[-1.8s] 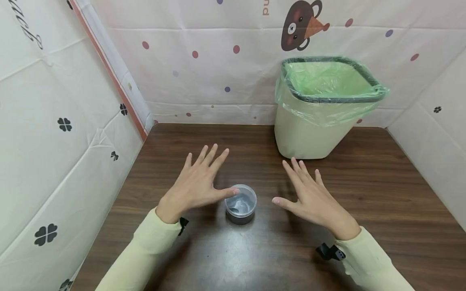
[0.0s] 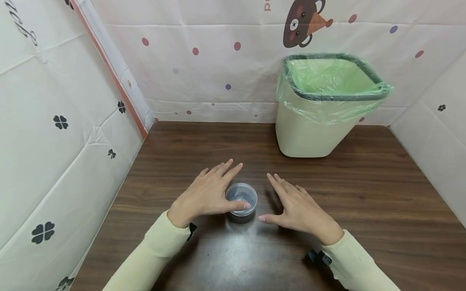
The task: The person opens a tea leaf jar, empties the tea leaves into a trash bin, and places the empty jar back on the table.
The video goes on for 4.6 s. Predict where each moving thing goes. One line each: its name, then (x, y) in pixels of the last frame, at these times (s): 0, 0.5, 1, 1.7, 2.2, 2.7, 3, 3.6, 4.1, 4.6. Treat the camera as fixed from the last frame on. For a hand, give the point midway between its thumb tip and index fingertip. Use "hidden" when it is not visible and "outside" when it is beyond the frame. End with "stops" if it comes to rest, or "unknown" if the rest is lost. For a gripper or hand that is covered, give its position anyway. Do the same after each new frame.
clear plastic tea leaf jar: (241, 206) (241, 206) (241, 206) (241, 206) (247, 207) (252, 206) (254, 205) (259, 201) (261, 200) (264, 206)
clear round jar lid: (241, 198) (241, 198) (241, 198) (241, 198) (246, 199) (247, 197) (249, 196) (252, 195) (254, 194) (257, 202)
left hand: (247, 185) (255, 195) (258, 200) (258, 203) (257, 202) (257, 200) (259, 199) (263, 196) (267, 194) (274, 206)

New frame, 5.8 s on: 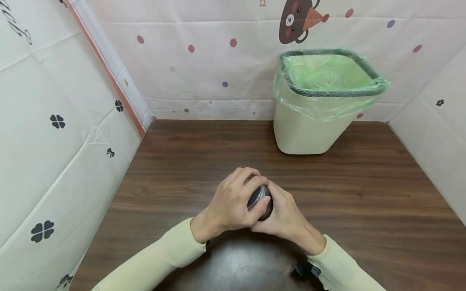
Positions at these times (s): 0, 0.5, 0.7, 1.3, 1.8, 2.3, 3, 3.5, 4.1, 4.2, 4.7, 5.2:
clear plastic tea leaf jar: (261, 202) (263, 204) (263, 206) (262, 215) (261, 213) (263, 207) (261, 204) (260, 202) (266, 201) (268, 200) (266, 207) (266, 211)
clear round jar lid: (256, 196) (257, 199) (256, 203) (253, 211) (252, 208) (254, 201) (253, 196) (253, 194) (259, 194) (260, 193) (258, 202) (257, 207)
left hand: (269, 192) (275, 199) (271, 209) (268, 228) (267, 217) (269, 203) (266, 190) (267, 188) (267, 198) (266, 202) (273, 213) (276, 217)
right hand: (255, 204) (258, 206) (258, 209) (254, 222) (253, 219) (256, 208) (256, 201) (257, 200) (261, 201) (261, 201) (259, 212) (260, 218)

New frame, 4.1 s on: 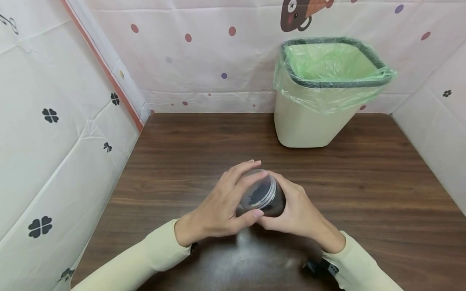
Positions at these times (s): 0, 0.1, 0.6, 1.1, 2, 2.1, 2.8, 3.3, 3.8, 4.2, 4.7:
clear plastic tea leaf jar: (267, 196) (268, 196) (266, 203) (266, 207) (264, 203) (264, 202) (264, 198) (264, 198) (268, 190) (268, 188) (267, 195)
clear round jar lid: (258, 190) (260, 189) (258, 198) (257, 204) (256, 197) (256, 197) (254, 191) (255, 190) (258, 184) (257, 182) (258, 188)
left hand: (267, 194) (266, 199) (273, 210) (276, 214) (272, 199) (271, 197) (267, 185) (268, 184) (263, 180) (261, 178) (278, 193)
right hand: (261, 196) (261, 196) (259, 208) (260, 213) (259, 208) (259, 206) (259, 197) (259, 197) (261, 192) (262, 194) (263, 203)

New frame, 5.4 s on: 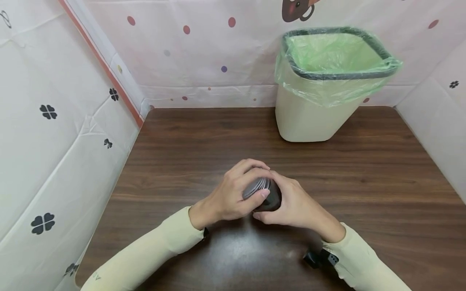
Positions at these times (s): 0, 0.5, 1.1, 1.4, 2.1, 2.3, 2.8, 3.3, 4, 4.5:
clear round jar lid: (256, 186) (250, 183) (245, 176) (244, 175) (240, 172) (240, 172) (238, 172) (236, 173) (240, 176) (240, 183)
left hand: (273, 186) (267, 180) (258, 168) (257, 167) (250, 159) (250, 157) (245, 153) (238, 153) (237, 161) (235, 169)
right hand: (258, 197) (257, 198) (259, 197) (259, 197) (261, 198) (262, 197) (263, 197) (266, 196) (268, 196) (270, 196)

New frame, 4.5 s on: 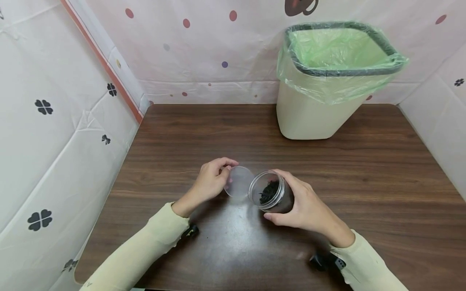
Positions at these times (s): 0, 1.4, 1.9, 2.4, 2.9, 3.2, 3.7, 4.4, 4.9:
clear plastic tea leaf jar: (272, 193) (275, 194) (274, 194) (274, 190) (274, 187) (275, 185) (275, 180) (268, 179) (262, 176)
clear round jar lid: (240, 183) (242, 191) (245, 196) stops
left hand: (235, 167) (243, 189) (247, 189) (258, 188) (266, 187) (270, 188) (275, 184) (273, 181) (271, 179)
right hand: (270, 195) (272, 195) (273, 194) (270, 193) (271, 190) (272, 189) (275, 185) (278, 179) (274, 183)

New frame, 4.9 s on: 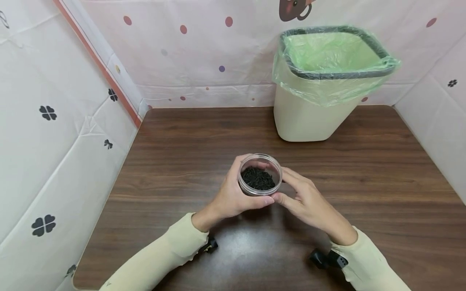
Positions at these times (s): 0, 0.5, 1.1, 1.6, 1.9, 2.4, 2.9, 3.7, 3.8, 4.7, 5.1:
clear plastic tea leaf jar: (259, 177) (260, 175) (257, 168) (259, 163) (260, 159) (265, 154) (265, 148) (267, 138) (268, 137) (274, 130) (276, 128)
left hand: (268, 180) (270, 177) (267, 165) (268, 158) (270, 153) (275, 148) (275, 141) (277, 128) (278, 126) (283, 119) (286, 117)
right hand: (271, 184) (279, 184) (294, 169) (302, 160) (312, 153) (320, 146) (332, 136) (351, 116) (353, 114) (382, 96) (391, 85)

